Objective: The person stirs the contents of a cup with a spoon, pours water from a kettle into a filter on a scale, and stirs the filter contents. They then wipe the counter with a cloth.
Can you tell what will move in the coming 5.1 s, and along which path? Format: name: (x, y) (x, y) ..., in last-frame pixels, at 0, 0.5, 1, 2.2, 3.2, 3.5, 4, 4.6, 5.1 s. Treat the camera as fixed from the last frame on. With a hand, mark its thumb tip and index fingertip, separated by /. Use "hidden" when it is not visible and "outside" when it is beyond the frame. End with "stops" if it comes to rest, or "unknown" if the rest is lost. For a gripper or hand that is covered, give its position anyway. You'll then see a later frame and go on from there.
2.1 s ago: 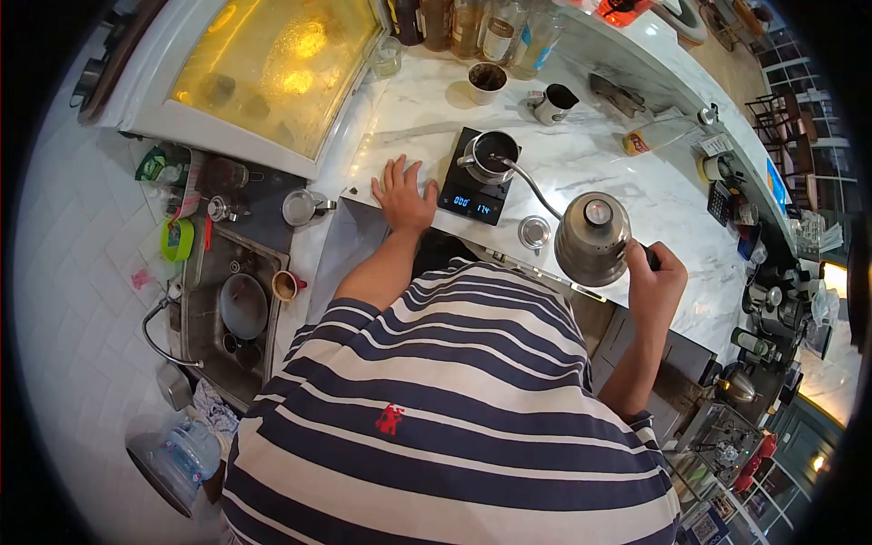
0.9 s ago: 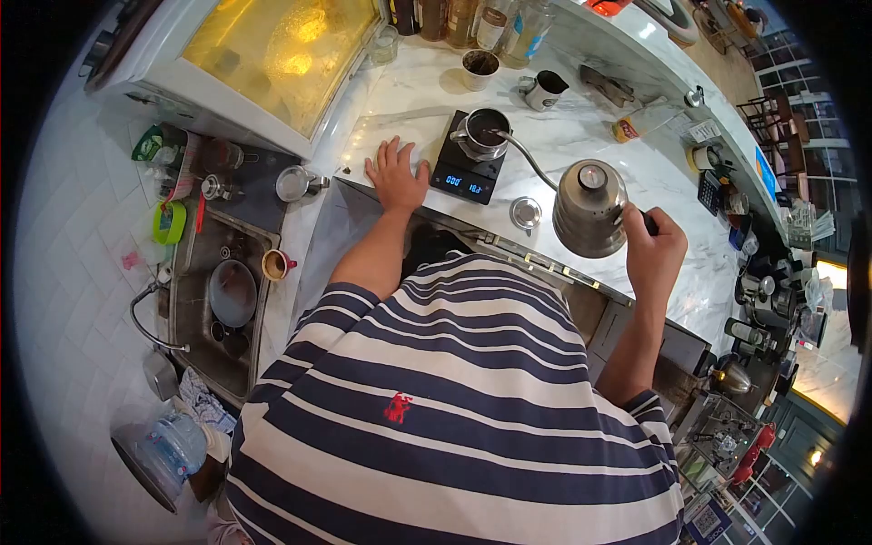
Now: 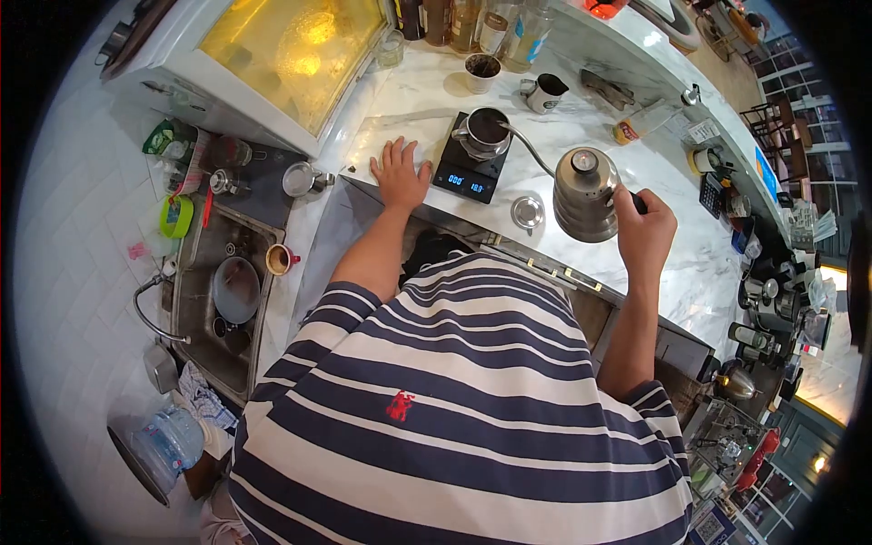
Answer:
steel gooseneck kettle: (587, 195) (582, 199) (571, 203) (573, 170) (542, 70) stops
paper cup with dark contents: (481, 71) (481, 71) (481, 71) (481, 71) (481, 71) (481, 71) (481, 72) (447, 58) (454, 68)
long twisted bar spoon: hidden hidden hidden hidden (515, 48) (512, 36) (517, 35) (521, 60) (536, 77)
left hand: (425, 165)/(413, 143) (426, 165)/(413, 144) (427, 165)/(414, 144) (421, 170)/(413, 148) (429, 134)/(424, 111) (435, 119)/(428, 96) (486, 93)/(477, 61) (452, 82)/(448, 40) (453, 95)/(457, 43)
right hand: (620, 188)/(623, 208) (617, 194)/(620, 218) (618, 207)/(616, 233) (591, 178)/(586, 201) (512, 49)/(526, 52) (504, 35)/(519, 40) (500, 43)/(501, 50) (493, 53)/(491, 53) (499, 65)/(495, 68)

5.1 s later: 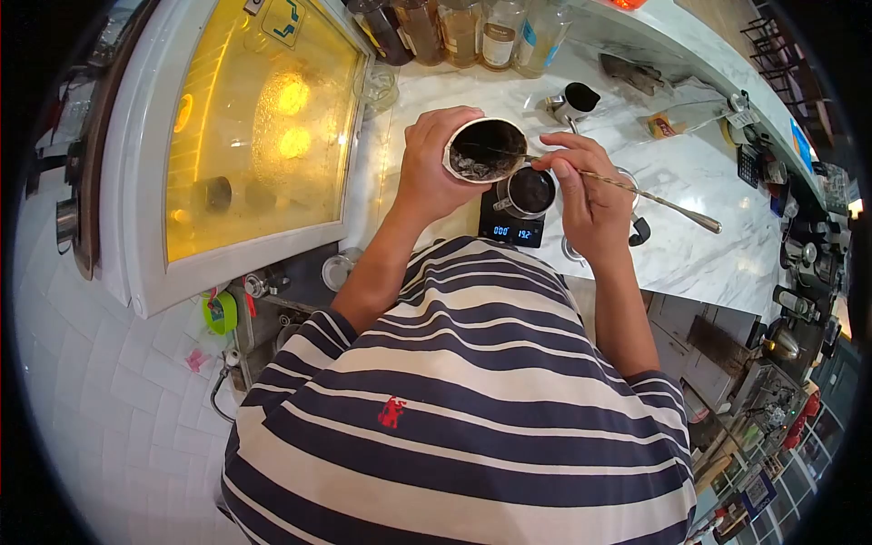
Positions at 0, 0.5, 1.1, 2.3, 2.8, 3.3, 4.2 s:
paper cup with dark contents: (485, 151) (491, 163) (468, 147) (463, 161) stops
long twisted bar spoon: (597, 177) (607, 194) (629, 188) (597, 240) (593, 250) (578, 258) (586, 283)
left hand: (488, 174)/(479, 113) (495, 188)/(486, 124) (481, 169)/(459, 121) (469, 183)/(441, 150) (469, 183)/(442, 151) (468, 183)/(443, 152) (461, 197)/(441, 169)
right hand: (548, 163)/(543, 164) (563, 176)/(553, 180) (653, 185)/(629, 178) (579, 223)/(577, 218) (573, 230)/(571, 225) (559, 235)/(561, 231) (567, 266)/(567, 258)

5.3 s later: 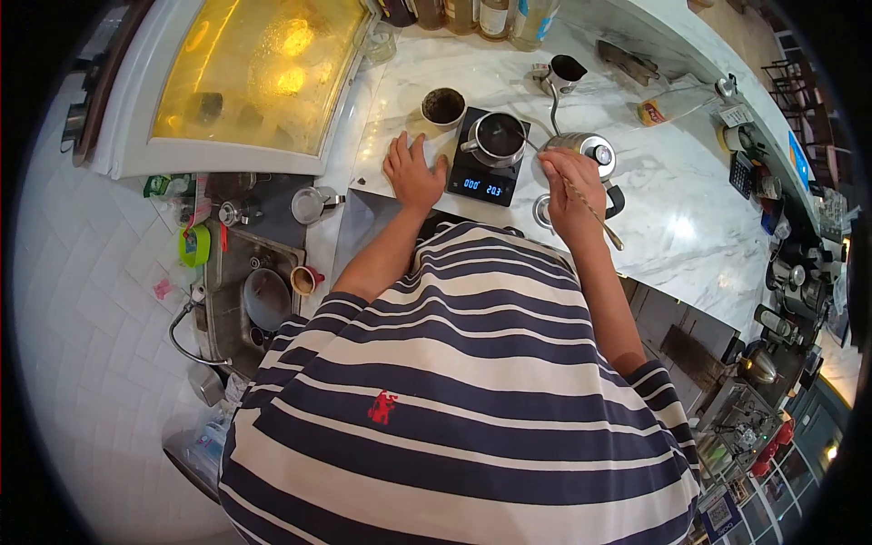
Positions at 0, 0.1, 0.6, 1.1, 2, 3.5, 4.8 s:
long twisted bar spoon: (565, 183) (573, 184) (565, 166) (561, 165) (563, 165) (568, 160) (567, 159)
left hand: (442, 158)/(421, 136) (442, 158)/(422, 135) (438, 146)/(411, 125) stops

